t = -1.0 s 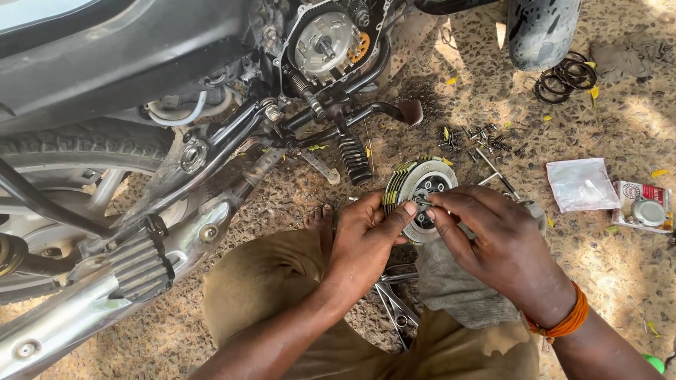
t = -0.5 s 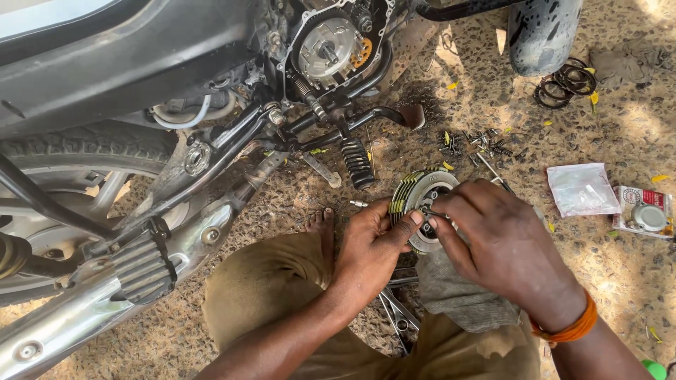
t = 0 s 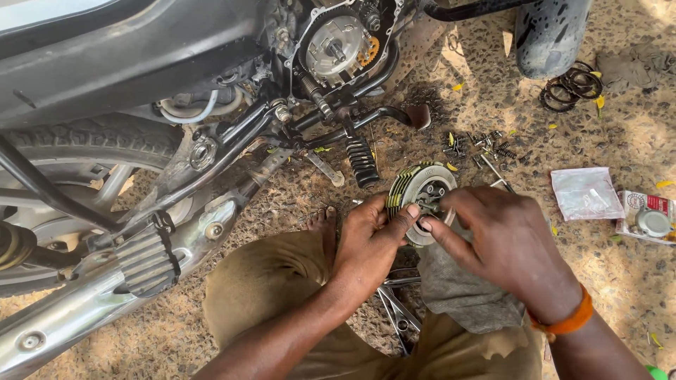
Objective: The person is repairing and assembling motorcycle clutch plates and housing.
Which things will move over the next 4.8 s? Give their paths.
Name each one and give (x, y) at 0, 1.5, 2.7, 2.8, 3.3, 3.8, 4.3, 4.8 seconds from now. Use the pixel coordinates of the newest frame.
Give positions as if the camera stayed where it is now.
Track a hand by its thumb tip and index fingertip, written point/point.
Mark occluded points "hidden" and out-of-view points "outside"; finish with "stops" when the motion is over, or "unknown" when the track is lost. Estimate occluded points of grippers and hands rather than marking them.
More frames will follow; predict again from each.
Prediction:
thin metal pick: (429, 208) (453, 200) (435, 208) (435, 206) (432, 203) (433, 199) (438, 210) hidden
left hand: (414, 210)/(416, 212) (401, 201)/(406, 202) (401, 204)/(407, 209) (401, 204)/(407, 208) (398, 203)/(402, 208) (402, 209)/(405, 212) stops
right hand: (432, 217)/(455, 216) (468, 213)/(462, 202) (447, 207)/(457, 200) (446, 206)/(456, 201) (449, 217)/(448, 200) (442, 206)/(461, 209) (436, 213)/(468, 219) (437, 212)/(465, 224)

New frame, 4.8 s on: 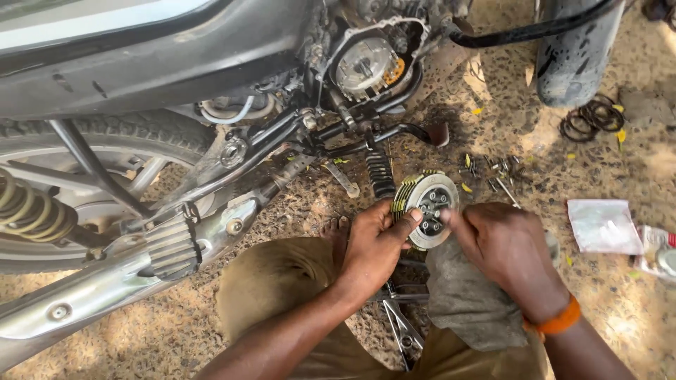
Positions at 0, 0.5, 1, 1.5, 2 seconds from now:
round clutch plate assembly: (427, 209) (425, 216) (425, 202) (398, 154) (378, 125)
left hand: (417, 214)/(419, 217) (416, 219)/(419, 220) (419, 214)/(417, 198) (384, 184)/(375, 189) (367, 137)/(375, 153)
right hand: (448, 221)/(473, 235) (443, 218)/(464, 231) (448, 207)/(444, 232) (416, 162)/(411, 180) (390, 131)/(390, 150)

